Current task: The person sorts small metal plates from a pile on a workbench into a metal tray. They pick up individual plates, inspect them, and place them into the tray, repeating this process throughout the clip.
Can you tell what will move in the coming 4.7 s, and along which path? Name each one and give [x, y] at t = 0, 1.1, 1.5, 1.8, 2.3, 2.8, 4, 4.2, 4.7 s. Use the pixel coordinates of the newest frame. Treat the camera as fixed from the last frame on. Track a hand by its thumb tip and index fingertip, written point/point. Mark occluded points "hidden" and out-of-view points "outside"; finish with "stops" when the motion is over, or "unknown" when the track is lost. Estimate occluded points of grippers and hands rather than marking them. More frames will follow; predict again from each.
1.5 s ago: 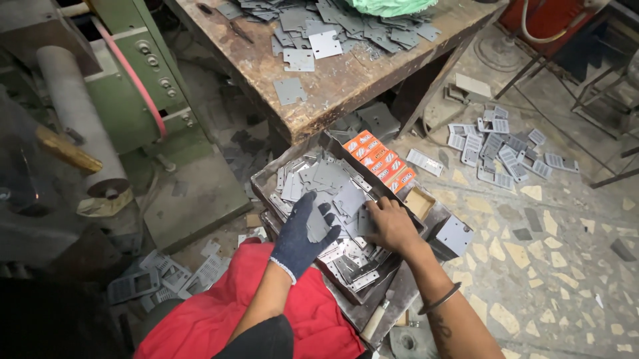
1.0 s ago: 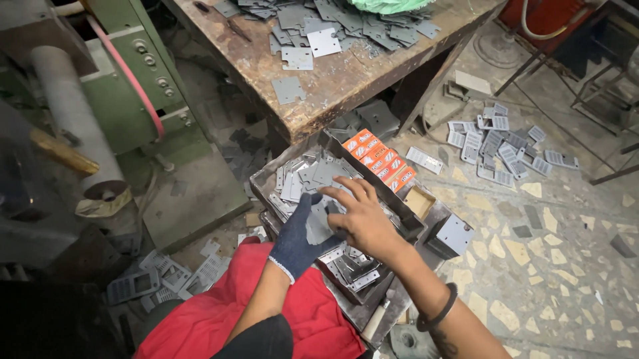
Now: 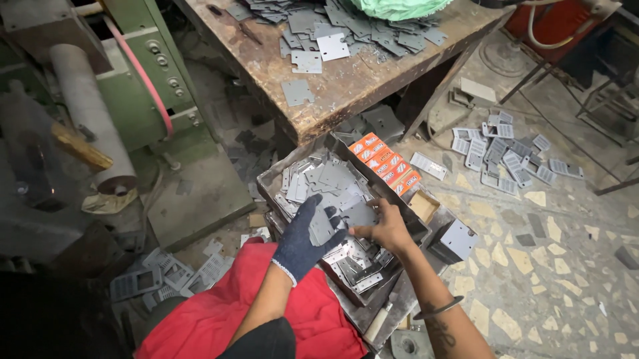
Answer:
gray metal plate: [360, 214] [324, 224] hidden hidden hidden hidden hidden hidden hidden
left hand: [331, 222]/[325, 200] [310, 206]/[320, 199] [311, 206]/[329, 200] [306, 203]/[326, 198] [316, 208]/[315, 200] [329, 220]/[320, 198] [307, 201]/[314, 200] [303, 198]/[313, 197] [309, 215]/[308, 199]
right hand: [351, 235]/[372, 203] [330, 256]/[324, 212] [318, 256]/[316, 195] [319, 250]/[316, 190] [345, 228]/[370, 199] [364, 233]/[374, 217] [348, 220]/[359, 192] [346, 225]/[354, 202] [350, 213]/[358, 207]

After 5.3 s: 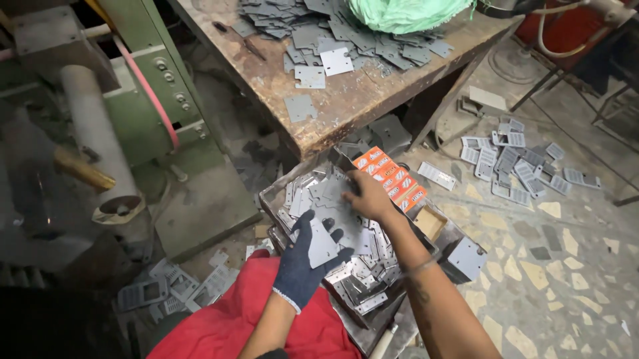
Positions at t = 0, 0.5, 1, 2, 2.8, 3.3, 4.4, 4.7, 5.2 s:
stack of gray metal plates: [321, 244] [319, 240] [320, 245] [322, 246] [321, 248] [321, 249] [320, 255] [316, 260] [316, 251]
gray metal plate: [337, 191] [333, 200] [365, 232] hidden hidden hidden hidden hidden hidden
gray metal plate: hidden hidden hidden [351, 209] [350, 218] [333, 228] hidden hidden hidden
left hand: [304, 223]/[314, 212] [302, 222]/[314, 209] [326, 240]/[321, 215] [305, 228]/[316, 217] [340, 253]/[316, 219] [318, 238]/[320, 215] [312, 239]/[322, 221] [311, 233]/[329, 225] [297, 219]/[326, 216]
right hand: [346, 195]/[348, 175] [343, 220]/[340, 188] [366, 227]/[372, 231] [353, 221]/[364, 198] [353, 222]/[365, 207] [340, 225]/[342, 215] [320, 288]/[318, 218] [321, 294]/[300, 222] [316, 284]/[308, 214]

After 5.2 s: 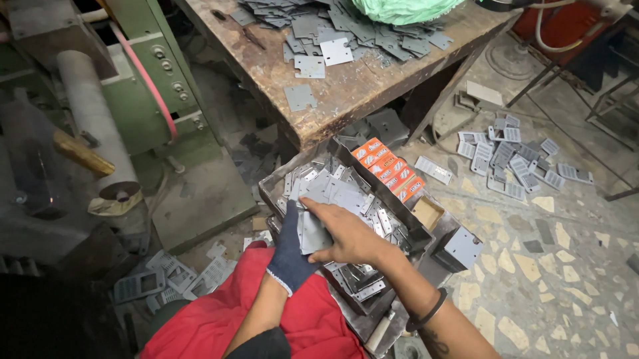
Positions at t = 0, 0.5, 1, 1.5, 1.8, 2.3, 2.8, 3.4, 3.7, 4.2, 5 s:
gray metal plate: hidden hidden [342, 204] [323, 227] hidden hidden hidden hidden hidden hidden hidden
gray metal plate: hidden hidden hidden hidden [345, 198] [343, 207] [321, 222] hidden hidden hidden hidden
gray metal plate: hidden hidden hidden hidden hidden hidden hidden [341, 200] [344, 198] [366, 205] hidden
left hand: [294, 203]/[323, 201] [296, 206]/[321, 203] [302, 210]/[315, 210] [310, 216]/[315, 206] [315, 225]/[315, 207] [306, 214]/[310, 204] [314, 224]/[317, 209] [292, 210]/[311, 206] [314, 223]/[318, 209] [336, 242]/[318, 205] [302, 213]/[312, 207]
right hand: [313, 266]/[305, 197] [318, 242]/[318, 190] [343, 221]/[358, 201] [329, 231]/[335, 216] [344, 207]/[350, 191] [354, 200]/[359, 188] [332, 203]/[326, 202] [341, 199]/[348, 191] [338, 209]/[365, 190] [370, 208]/[372, 212] [341, 232]/[358, 218]

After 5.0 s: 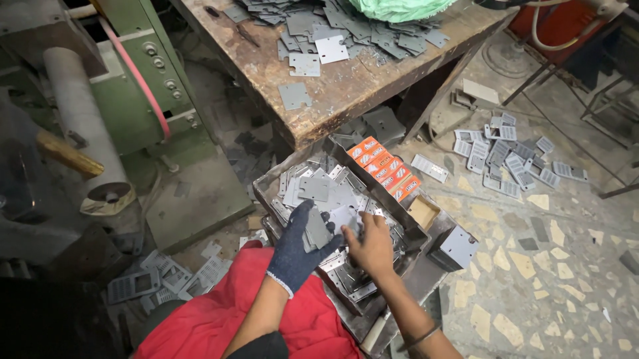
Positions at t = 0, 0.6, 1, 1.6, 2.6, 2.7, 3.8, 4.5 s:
gray metal plate: [353, 225] [353, 214] [326, 217] hidden hidden hidden hidden hidden
gray metal plate: hidden hidden hidden [346, 199] [316, 222] [317, 220] [334, 232] [317, 228]
left hand: [303, 211]/[312, 206] [338, 240]/[318, 201] [317, 219]/[320, 202] [324, 229]/[321, 207] [286, 202]/[319, 198] [297, 209]/[316, 203] [314, 218]/[321, 211] [297, 208]/[318, 201]
right hand: [341, 231]/[359, 216] [363, 218]/[370, 218] [345, 215]/[342, 215] [359, 205]/[361, 202] [336, 230]/[339, 224] [339, 227]/[341, 221] [344, 224]/[340, 218] [324, 220]/[321, 209]

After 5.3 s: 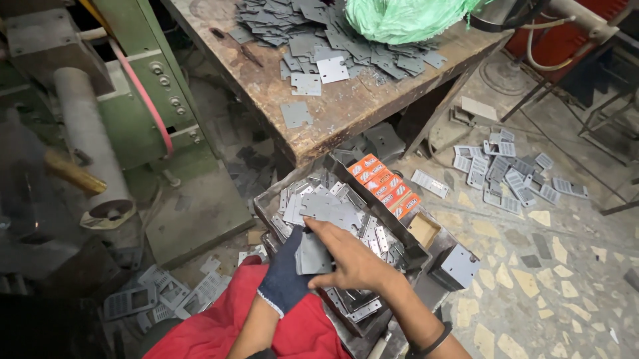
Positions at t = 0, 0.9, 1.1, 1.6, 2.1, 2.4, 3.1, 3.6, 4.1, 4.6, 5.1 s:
gray metal plate: hidden [333, 219] [334, 223] [309, 240] hidden hidden hidden hidden hidden hidden hidden
gray metal plate: hidden hidden [313, 200] [313, 200] [313, 200] [313, 200] [313, 200] [316, 199] [315, 201] [334, 213] [310, 252]
left hand: [297, 228]/[320, 224] [276, 230]/[303, 221] [280, 229]/[304, 221] [314, 247]/[306, 221] [297, 241]/[295, 225] [284, 237]/[299, 226] [292, 239]/[301, 225] [296, 239]/[304, 224] [296, 239]/[305, 225] [296, 238]/[305, 224] [306, 251]/[306, 229]
right hand: [311, 287]/[308, 216] [331, 235]/[343, 201] [337, 236]/[345, 208] [325, 244]/[329, 238] [332, 242]/[350, 226] [348, 222]/[354, 209] [323, 211]/[324, 207] [324, 215]/[326, 185] [317, 215]/[316, 179] [344, 207]/[349, 207] [324, 244]/[326, 244]

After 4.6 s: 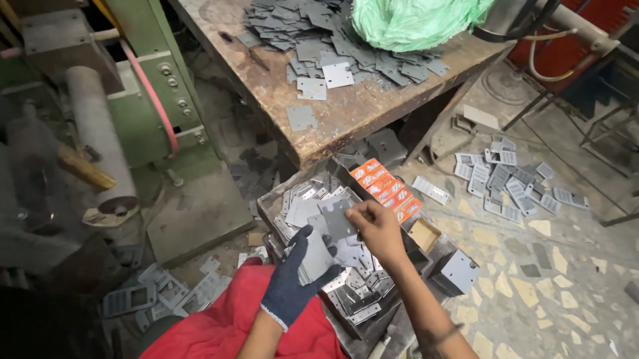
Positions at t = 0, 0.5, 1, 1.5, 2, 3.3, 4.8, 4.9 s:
stack of gray metal plates: [315, 259] [313, 264] [309, 262] [310, 263] [311, 267] [310, 263] [299, 274] [301, 277]
gray metal plate: [338, 219] [314, 257] hidden hidden hidden hidden hidden hidden
gray metal plate: hidden hidden [353, 230] [347, 210] [323, 245] hidden hidden hidden
gray metal plate: hidden hidden hidden hidden hidden hidden [326, 260] [307, 260]
left hand: [300, 243]/[310, 229] [310, 256]/[310, 234] [305, 256]/[306, 233] [294, 241]/[310, 233] [299, 249]/[311, 233] [299, 250]/[301, 232] [275, 248]/[295, 246] [278, 251]/[302, 245]
right hand: [349, 213]/[353, 214] [328, 250]/[329, 249] [358, 240]/[364, 236] [356, 221]/[359, 211] [340, 242]/[319, 222] [355, 240]/[362, 229] [344, 248]/[336, 250] [326, 269]/[315, 268]

